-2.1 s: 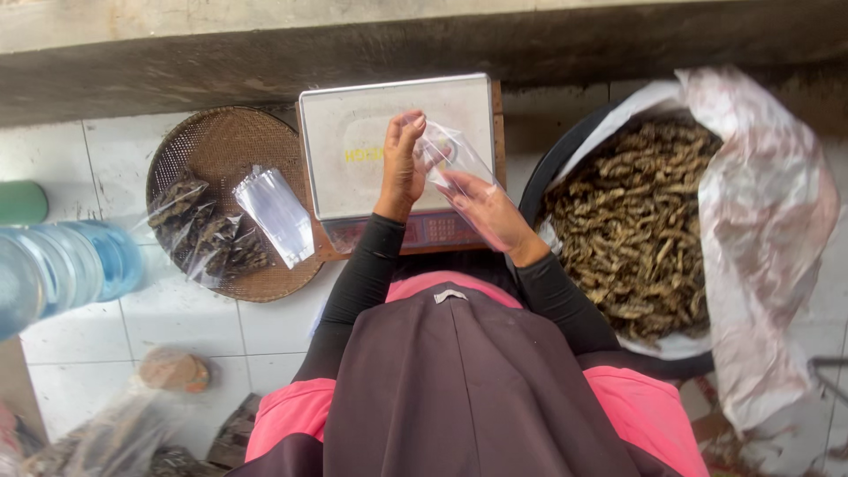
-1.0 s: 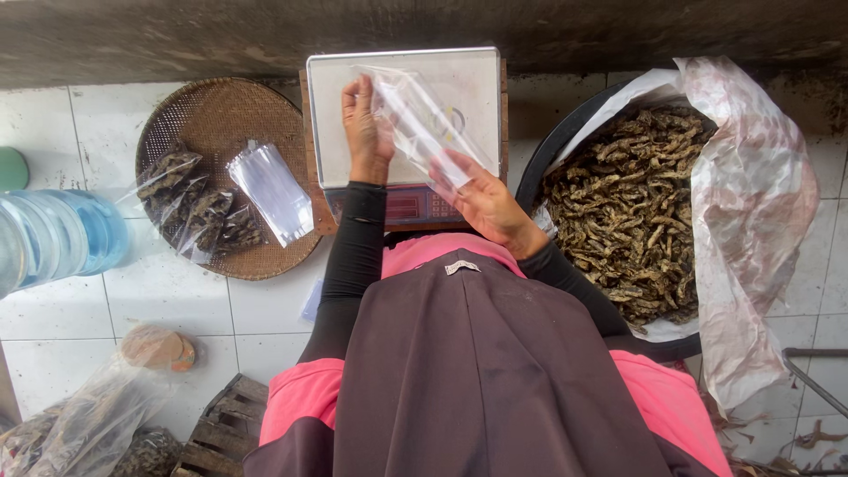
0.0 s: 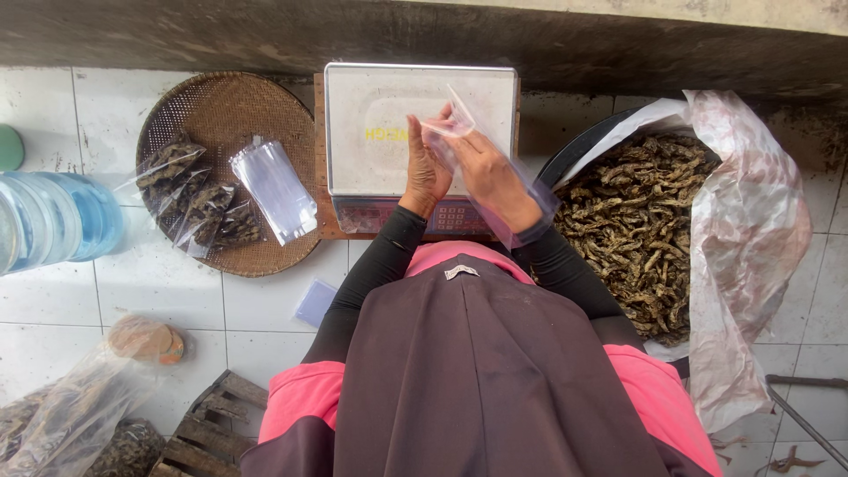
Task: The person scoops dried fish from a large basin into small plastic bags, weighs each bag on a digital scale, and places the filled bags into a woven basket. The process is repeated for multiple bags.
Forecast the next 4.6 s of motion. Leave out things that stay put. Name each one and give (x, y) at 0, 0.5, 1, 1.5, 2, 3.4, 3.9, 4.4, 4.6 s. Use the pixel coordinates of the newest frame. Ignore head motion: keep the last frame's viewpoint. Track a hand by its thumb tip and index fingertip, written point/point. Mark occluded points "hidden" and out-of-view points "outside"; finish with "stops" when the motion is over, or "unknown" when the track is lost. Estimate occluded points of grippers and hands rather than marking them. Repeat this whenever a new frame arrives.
clear plastic bag: (480, 166) (469, 183) (479, 186) (476, 173) (464, 148) (452, 141) (507, 147) (516, 183) (501, 197)
dried fish piece: hidden hidden hidden hidden hidden hidden (621, 209) (527, 197) (509, 204)
left hand: (406, 122)/(448, 111) (400, 115)/(445, 94) (425, 147)/(441, 108) (440, 134)/(448, 123) (403, 107)/(422, 101) (385, 91)/(415, 88) (426, 108)/(455, 90) (436, 148)/(462, 133) (446, 179)/(439, 121)
right hand: (458, 159)/(444, 133) (431, 189)/(435, 132) (439, 178)/(431, 145) (453, 177)/(452, 129) (539, 199)/(526, 181) (598, 192)/(598, 185) (651, 238)/(659, 230) (556, 214)/(552, 199) (539, 228)/(532, 211)

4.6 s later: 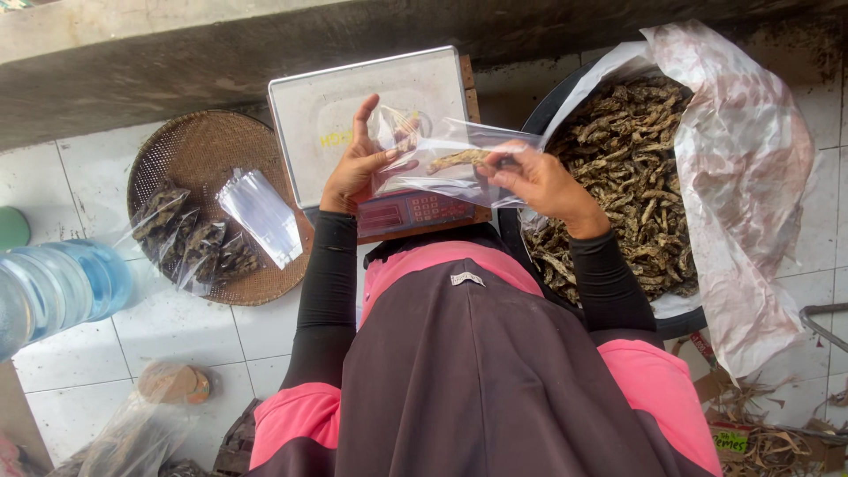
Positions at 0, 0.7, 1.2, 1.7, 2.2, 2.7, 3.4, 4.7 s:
clear plastic bag: (453, 156) (473, 187) (486, 164) (482, 141) (481, 142) (517, 143) (514, 144) (512, 164)
dried fish piece: (460, 160) (459, 197) (462, 183) (462, 171) (460, 174) (489, 170) (479, 169) (480, 180)
dried fish piece: hidden hidden hidden hidden hidden (652, 144) (589, 154) (488, 170)
left hand: (395, 152)/(377, 97) (411, 149)/(439, 152) (418, 138)/(447, 133) (410, 136)/(436, 124) (411, 141)/(435, 129) (440, 128)/(461, 120) (430, 124)/(454, 116) (438, 123)/(464, 119)
right hand: (496, 177)/(485, 162) (496, 212)/(477, 188) (622, 195)/(599, 182) (585, 150)/(587, 130) (594, 132)/(593, 121) (690, 169)/(698, 164) (633, 168)/(639, 162) (543, 186)/(521, 166)

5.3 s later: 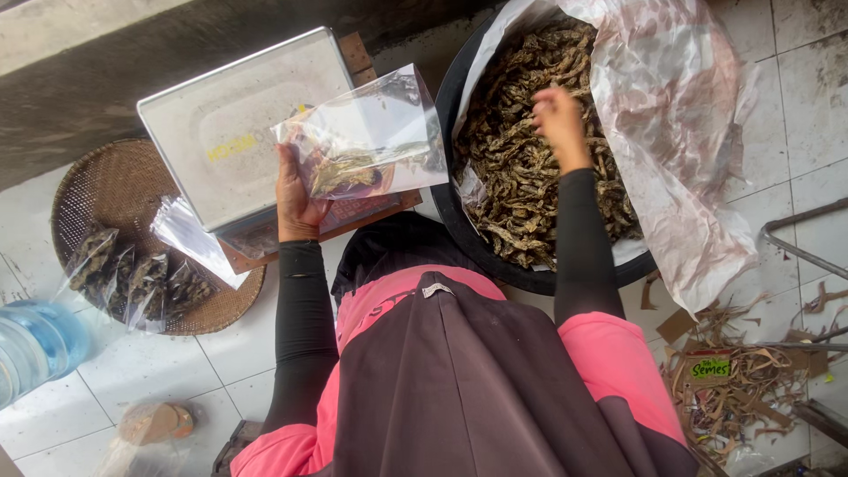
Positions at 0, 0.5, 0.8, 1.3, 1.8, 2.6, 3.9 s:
clear plastic bag: (364, 139) (365, 155) (377, 152) (382, 152) (383, 177) (374, 185) (353, 174)
dried fish piece: (344, 178) (347, 196) (357, 192) (359, 184) (359, 196) (339, 197) (329, 206)
dried fish piece: (347, 164) (348, 183) (357, 178) (364, 170) (361, 187) (340, 187) (331, 195)
dried fish piece: hidden hidden hidden (513, 129) (414, 175) (352, 196) (342, 200)
left hand: (278, 147)/(310, 126) (276, 161)/(307, 141) (287, 152)/(317, 138) (284, 148)/(316, 134) (291, 156)/(326, 144) (293, 167)/(317, 153) (281, 180)/(304, 173)
right hand: (541, 105)/(538, 93) (524, 143)/(520, 130) (516, 153)/(516, 146) (538, 144)/(538, 137) (442, 177)/(432, 165) (380, 217)/(371, 192) (490, 159)/(461, 145)

